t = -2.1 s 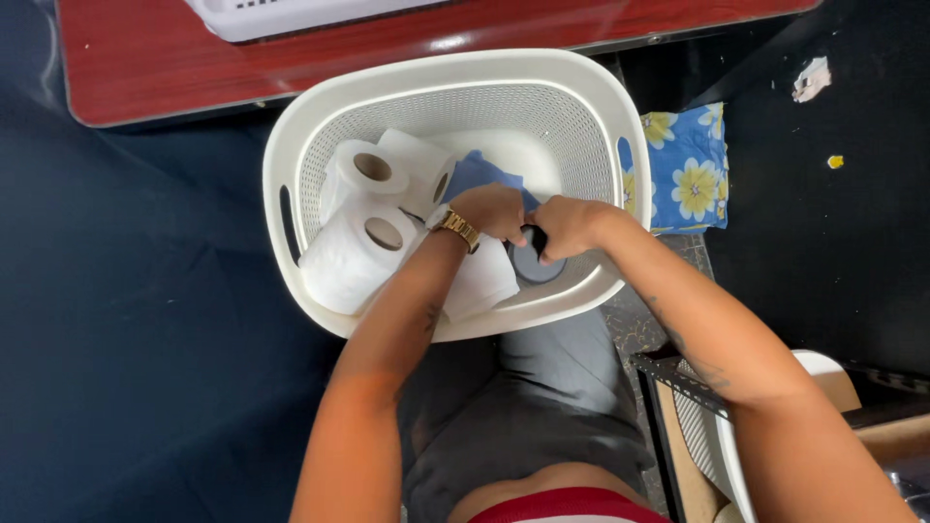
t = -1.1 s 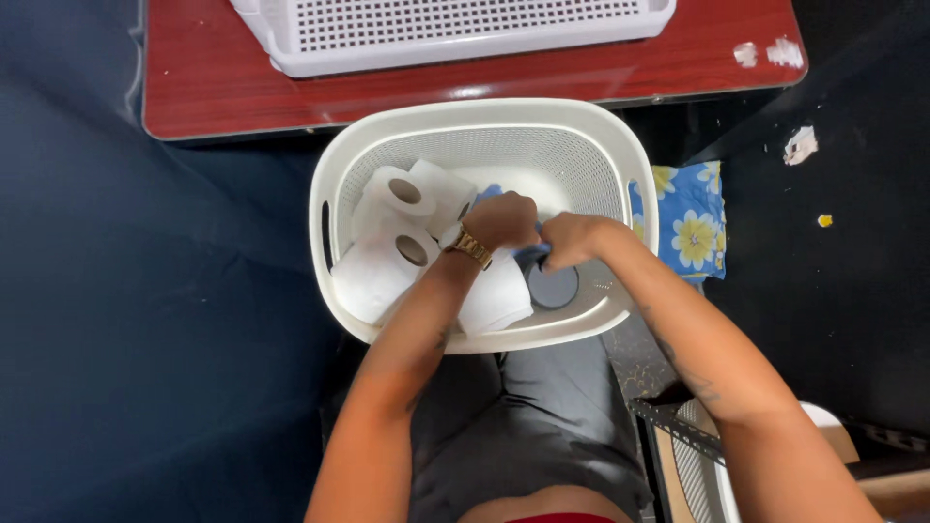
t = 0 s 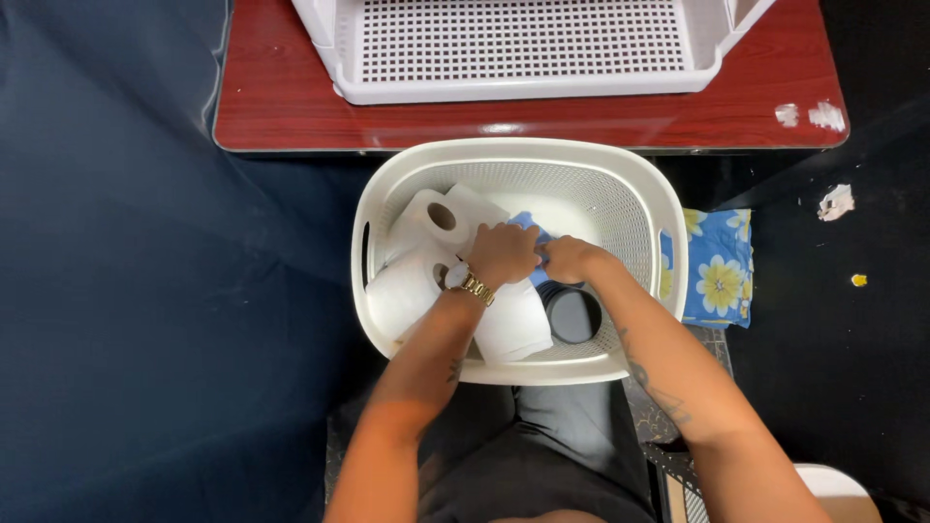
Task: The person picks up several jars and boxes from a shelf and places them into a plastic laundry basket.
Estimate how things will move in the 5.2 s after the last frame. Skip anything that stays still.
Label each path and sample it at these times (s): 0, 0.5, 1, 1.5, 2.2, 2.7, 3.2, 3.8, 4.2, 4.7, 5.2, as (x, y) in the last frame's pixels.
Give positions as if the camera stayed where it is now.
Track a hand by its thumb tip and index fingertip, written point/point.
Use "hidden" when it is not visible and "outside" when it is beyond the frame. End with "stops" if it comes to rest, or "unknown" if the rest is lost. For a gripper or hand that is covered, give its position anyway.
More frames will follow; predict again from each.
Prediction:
round black jar: hidden hidden hidden outside outside outside outside (586, 274) (580, 304) (576, 320) (572, 327)
left hand: (536, 257)/(533, 240) (510, 138)/(492, 92) (482, 125)/(449, 66) (476, 115)/(440, 78) outside outside outside (570, 251)/(569, 235) (562, 288)/(559, 276) (560, 301)/(548, 303) (558, 301)/(543, 303)
right hand: (543, 262)/(541, 258) (576, 153)/(572, 120) (568, 131)/(592, 84) (572, 121)/(593, 86) outside outside outside (600, 271)/(597, 238) (588, 295)/(584, 273) (584, 310)/(573, 291) (583, 311)/(564, 295)

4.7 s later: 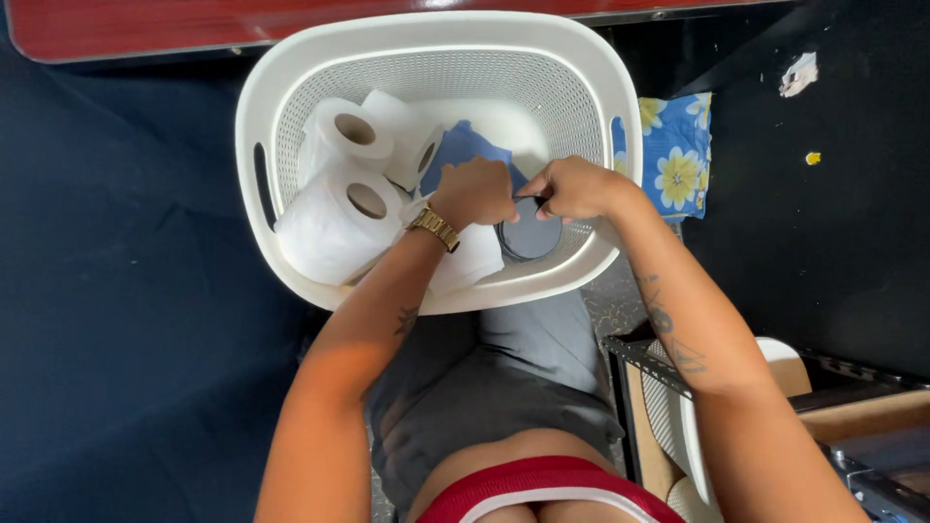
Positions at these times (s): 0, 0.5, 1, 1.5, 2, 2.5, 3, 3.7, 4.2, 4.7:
left hand: (512, 210)/(500, 214) (511, 210)/(494, 214) (456, 148)/(453, 158) (462, 155)/(471, 187) (462, 154)/(475, 190) (474, 159)/(471, 177) outside unknown
right hand: (538, 217)/(526, 197) (538, 218)/(517, 203) (478, 159)/(473, 142) (487, 179)/(492, 173) (480, 180)/(496, 178) (479, 164)/(494, 156) outside unknown

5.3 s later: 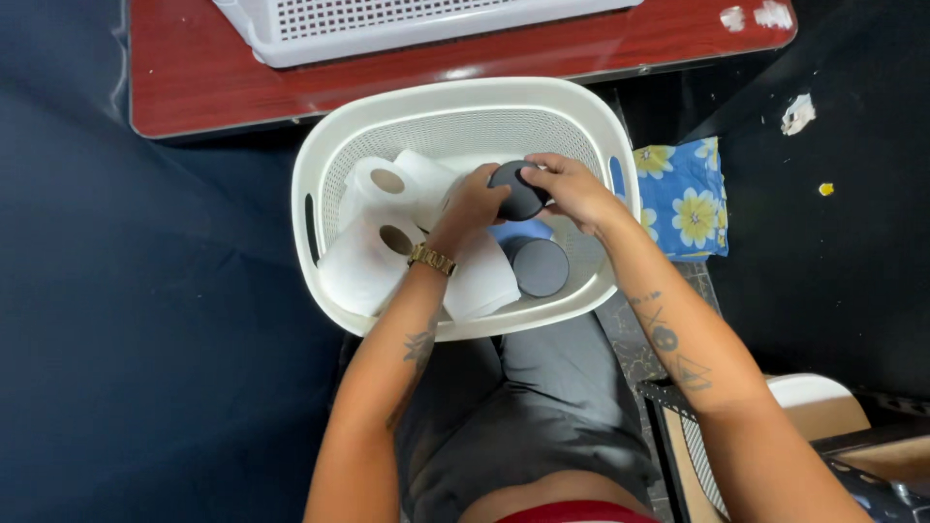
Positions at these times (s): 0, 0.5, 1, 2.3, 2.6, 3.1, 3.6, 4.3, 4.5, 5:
round black jar: (517, 190) (523, 201) (539, 213) stops
left hand: (512, 183)/(499, 165) (513, 192)/(507, 181) (522, 208)/(520, 194) (512, 212)/(506, 190) (512, 206)/(506, 182) (438, 127)/(417, 83) (393, 139)/(372, 92) (394, 133)/(371, 89) stops
right hand: (521, 167)/(525, 162) (532, 180)/(528, 177) (536, 177)/(532, 185) (538, 197)/(537, 194) (527, 183)/(522, 173) (521, 105)/(512, 69) (515, 126)/(511, 63) stops

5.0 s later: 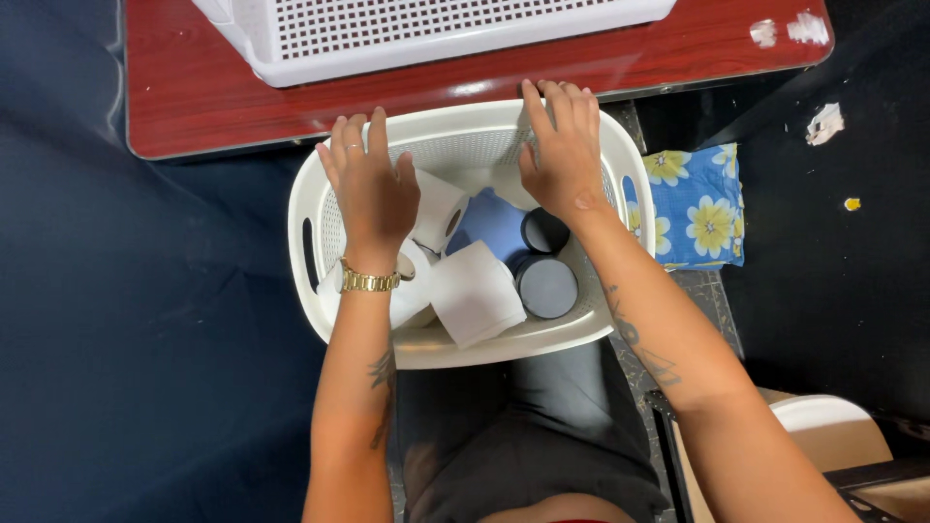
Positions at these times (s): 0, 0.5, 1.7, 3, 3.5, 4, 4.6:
round black jar: hidden hidden hidden outside (539, 112) (534, 214) (538, 233)
left hand: (401, 155)/(378, 111) (410, 157)/(377, 108) outside outside (590, 143)/(519, 10) (532, 215)/(520, 192) (538, 205)/(532, 218)
right hand: (528, 144)/(527, 85) (521, 134)/(528, 68) outside outside (585, 67)/(547, 34) (542, 198)/(539, 182) (538, 194)/(534, 184)

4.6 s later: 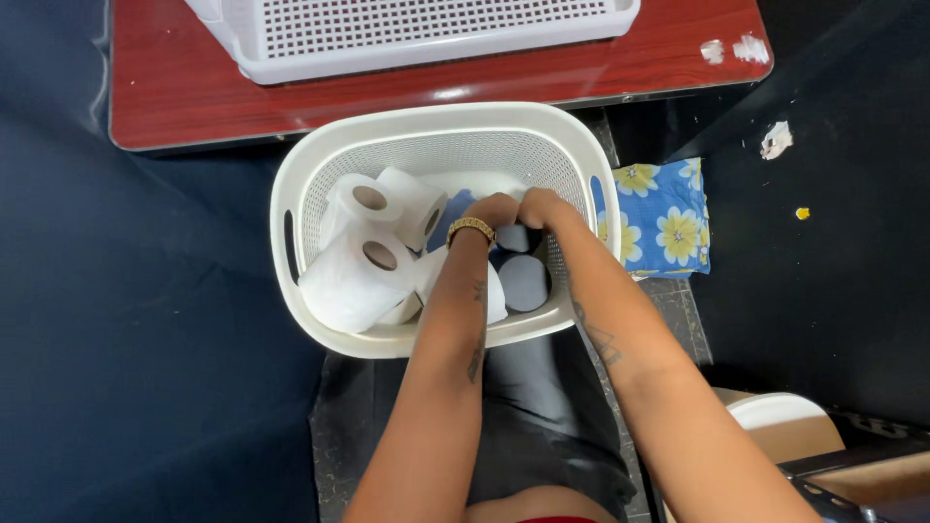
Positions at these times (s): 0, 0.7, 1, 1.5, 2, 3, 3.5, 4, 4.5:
left hand: (516, 209)/(509, 222) (522, 189)/(511, 188) (482, 188)/(477, 153) (294, 322)/(281, 304) (304, 276)/(264, 246) outside outside outside outside
right hand: (514, 194)/(510, 186) (521, 194)/(518, 188) (590, 186)/(582, 166) (620, 333)/(618, 320) (633, 172)/(647, 136) outside unknown

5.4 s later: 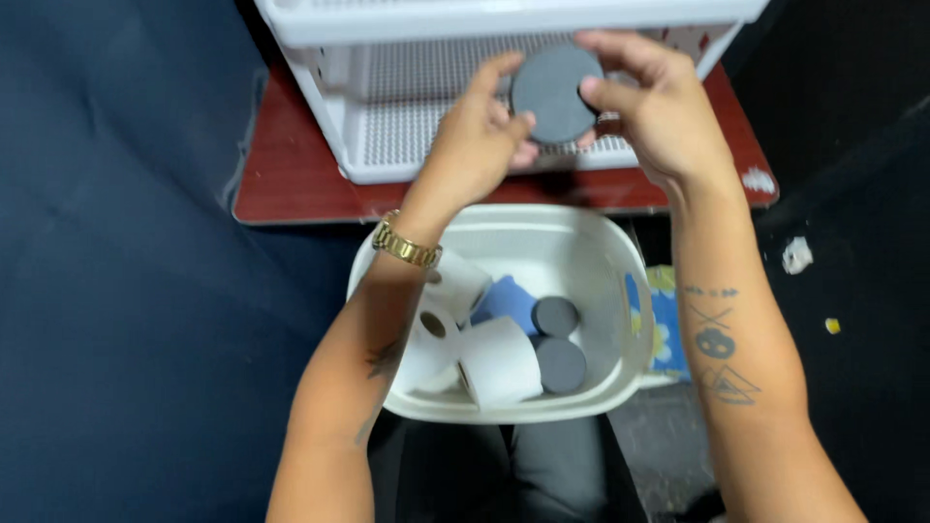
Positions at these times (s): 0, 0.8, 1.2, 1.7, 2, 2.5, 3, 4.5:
round black jar: (557, 94) (560, 319) (559, 322) (556, 327) (555, 327) (559, 325) hidden (554, 293)
left hand: (529, 112)/(519, 55) (553, 296)/(548, 316) (554, 327)/(551, 299) (549, 316)/(548, 310) (548, 314)/(547, 319) (544, 282)/(545, 276) (505, 319)/(506, 322) outside
right hand: (582, 85)/(573, 36) (556, 302)/(564, 301) (557, 302)/(568, 305) (555, 307)/(561, 303) (560, 311)/(562, 303) (563, 312)/(556, 299) (522, 323)/(521, 313) outside

